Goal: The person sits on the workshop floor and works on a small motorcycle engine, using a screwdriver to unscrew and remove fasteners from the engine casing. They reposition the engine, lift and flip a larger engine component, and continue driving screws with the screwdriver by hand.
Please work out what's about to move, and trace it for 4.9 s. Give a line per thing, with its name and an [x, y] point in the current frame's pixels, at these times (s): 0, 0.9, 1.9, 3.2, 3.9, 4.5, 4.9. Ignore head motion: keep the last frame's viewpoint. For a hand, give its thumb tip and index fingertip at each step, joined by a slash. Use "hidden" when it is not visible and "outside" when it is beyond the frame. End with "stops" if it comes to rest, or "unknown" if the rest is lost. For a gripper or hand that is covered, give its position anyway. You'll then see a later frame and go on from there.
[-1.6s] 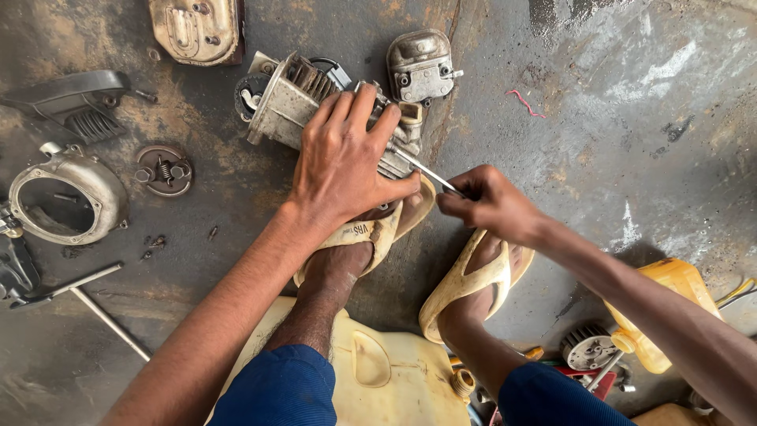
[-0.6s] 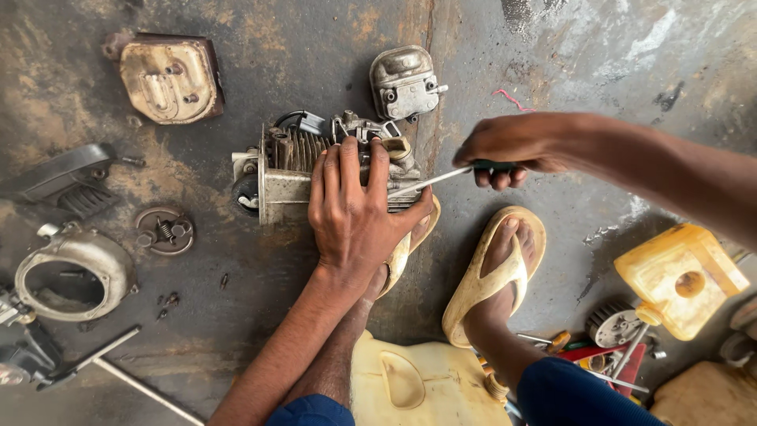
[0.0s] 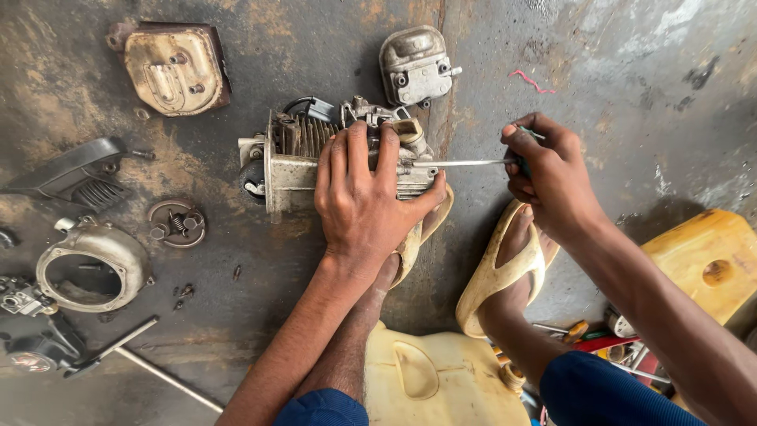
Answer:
small metal engine block: [335, 163] [339, 166] [335, 166] [346, 163] [345, 165] [349, 164] [353, 154]
teal T-handle screwdriver: [483, 162] [483, 169] [477, 178] [511, 152] [478, 186] [491, 177] [507, 147]
left hand: [440, 170]/[390, 130] [443, 177]/[392, 139] [440, 182]/[388, 139] [448, 174]/[398, 137] [447, 185]/[394, 141] [452, 178]/[399, 137] [460, 158]/[401, 113]
right hand: [513, 132]/[514, 141] [502, 143]/[503, 151] [495, 151]/[495, 163] [520, 126]/[536, 146] [489, 179]/[485, 193] [503, 163]/[516, 173] [538, 127]/[555, 136]

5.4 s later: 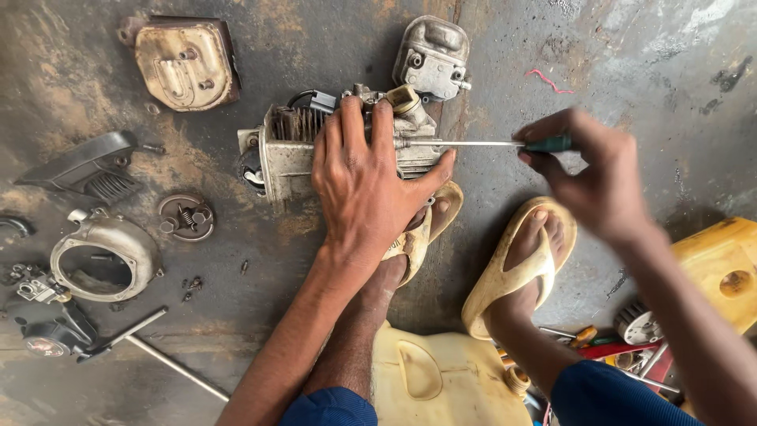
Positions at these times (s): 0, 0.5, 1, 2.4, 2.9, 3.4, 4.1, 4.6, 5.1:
teal T-handle screwdriver: [503, 144] [484, 129] [500, 122] [506, 129] [506, 127] [504, 120] [500, 134] [501, 124] [501, 133]
left hand: [449, 155]/[382, 111] [432, 162]/[349, 64] [472, 129]/[455, 136] [485, 95]/[494, 88] [482, 90]/[486, 87] [465, 100]/[486, 90] [463, 99]/[472, 97] [461, 126]/[468, 114] [484, 97]/[489, 95]
right hand: [518, 156]/[526, 134] [535, 146]/[531, 114] [527, 146]/[534, 121] [539, 132]/[523, 118] [578, 103]/[565, 98] [526, 142]/[526, 108] [539, 145]/[527, 120] [540, 138]/[542, 110] [558, 108]/[523, 126]

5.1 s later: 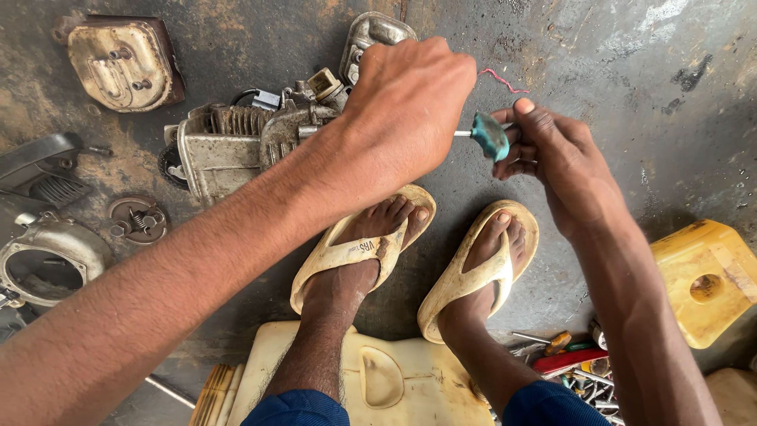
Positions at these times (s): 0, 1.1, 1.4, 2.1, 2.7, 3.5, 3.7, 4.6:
teal T-handle screwdriver: [466, 134] [458, 125] [437, 71] [472, 126] [449, 203] [428, 202] [428, 207] [424, 194]
left hand: [444, 97]/[449, 94] [420, 126]/[429, 115] [421, 151]/[427, 129] [372, 61]/[349, 44] [354, 75]/[331, 103] [352, 77]/[331, 100] [350, 75]/[330, 98] [347, 67]/[329, 93]
right hand: [523, 107]/[491, 127] [514, 143]/[513, 124] [486, 138]/[473, 122] [467, 105]/[481, 88] [490, 202]/[484, 185] [463, 198]/[449, 191] [463, 200]/[450, 193] [441, 162]/[464, 187]

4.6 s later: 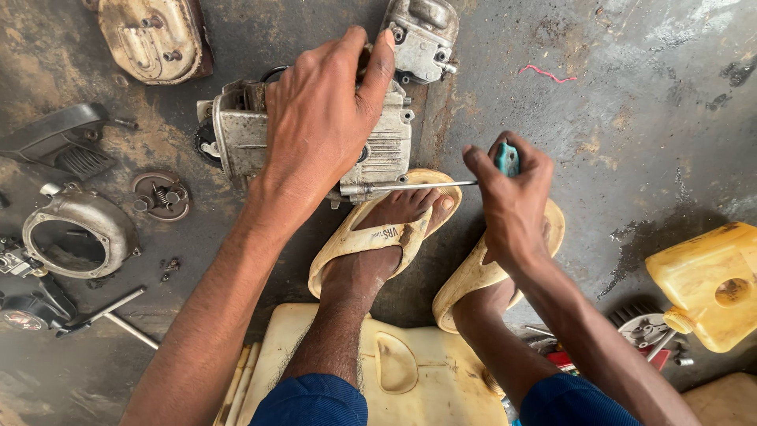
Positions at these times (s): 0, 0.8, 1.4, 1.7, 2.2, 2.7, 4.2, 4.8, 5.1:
small metal engine block: [310, 134] [316, 132] [314, 133] [315, 119] [318, 110] [311, 130] [303, 126] stops
teal T-handle screwdriver: [455, 183] [460, 168] [456, 164] [466, 157] [463, 161] [455, 174] [502, 184] [496, 177] [495, 183]
left hand: [389, 46]/[366, 74] [395, 20]/[388, 60] [402, 6]/[390, 40] [381, 5]/[372, 51] outside/[382, 24] [388, 48]/[376, 65] [499, 152]/[485, 148] [477, 151]/[475, 150] [467, 156]/[468, 155]
right hand: [476, 150]/[498, 178] [485, 131]/[499, 150] [476, 107]/[486, 132] [493, 87]/[501, 115] [481, 171]/[489, 150] [521, 187]/[510, 155] [534, 177]/[514, 160] [534, 205]/[518, 180] [537, 208]/[524, 198]

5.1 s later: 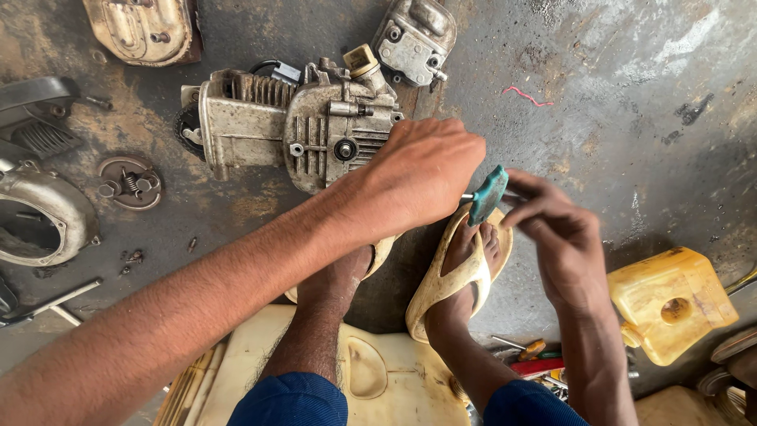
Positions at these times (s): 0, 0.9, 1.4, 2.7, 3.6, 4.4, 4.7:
teal T-handle screwdriver: [478, 196] [482, 192] [483, 194] [486, 182] [489, 208] [479, 204] [468, 199]
left hand: [454, 169]/[454, 168] [459, 172]/[458, 169] [474, 185]/[459, 181] [459, 192]/[455, 187] [454, 190]/[448, 181] [452, 184]/[446, 179] [445, 183]/[443, 182]
right hand: [516, 223]/[504, 213] [539, 185]/[507, 174] [543, 197]/[505, 206] [470, 198]/[451, 167] [465, 203]/[459, 181] [459, 194]/[462, 171] [450, 203]/[446, 180]

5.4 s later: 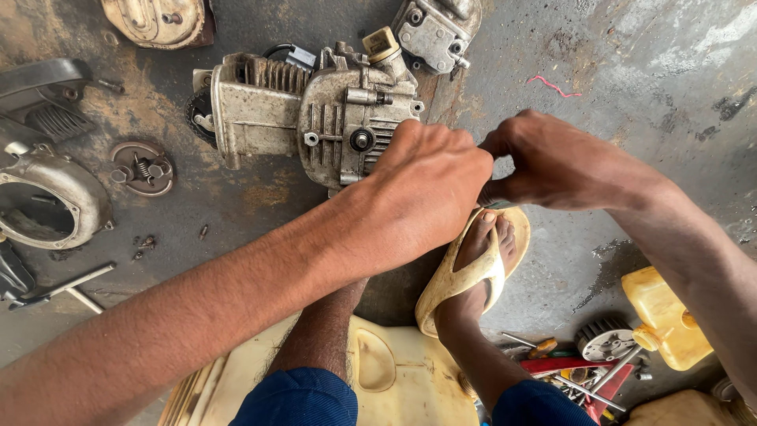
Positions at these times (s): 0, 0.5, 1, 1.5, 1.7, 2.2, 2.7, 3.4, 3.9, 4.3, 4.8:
teal T-handle screwdriver: [490, 199] [505, 206] [500, 205] [484, 189] [486, 194] [477, 192] [495, 203] [488, 180] [497, 176] [488, 182] [483, 186]
left hand: [463, 183]/[462, 187] [477, 185]/[456, 177] [476, 178]/[462, 168] [473, 173]/[471, 167] [464, 184]/[458, 183] [469, 181]/[463, 174] [468, 178]/[471, 170] [379, 183]/[377, 165] [443, 182]/[437, 174] [386, 121]/[392, 74] [377, 119]/[386, 86]
right hand: [471, 195]/[474, 178] [472, 191]/[482, 186] [474, 197]/[475, 190] [480, 198]/[476, 185] [490, 190]/[476, 178] [471, 197]/[471, 179] [486, 199]/[471, 186] [498, 200]/[487, 186] [498, 194]/[494, 185] [492, 202]/[486, 194] [484, 205]/[481, 198]

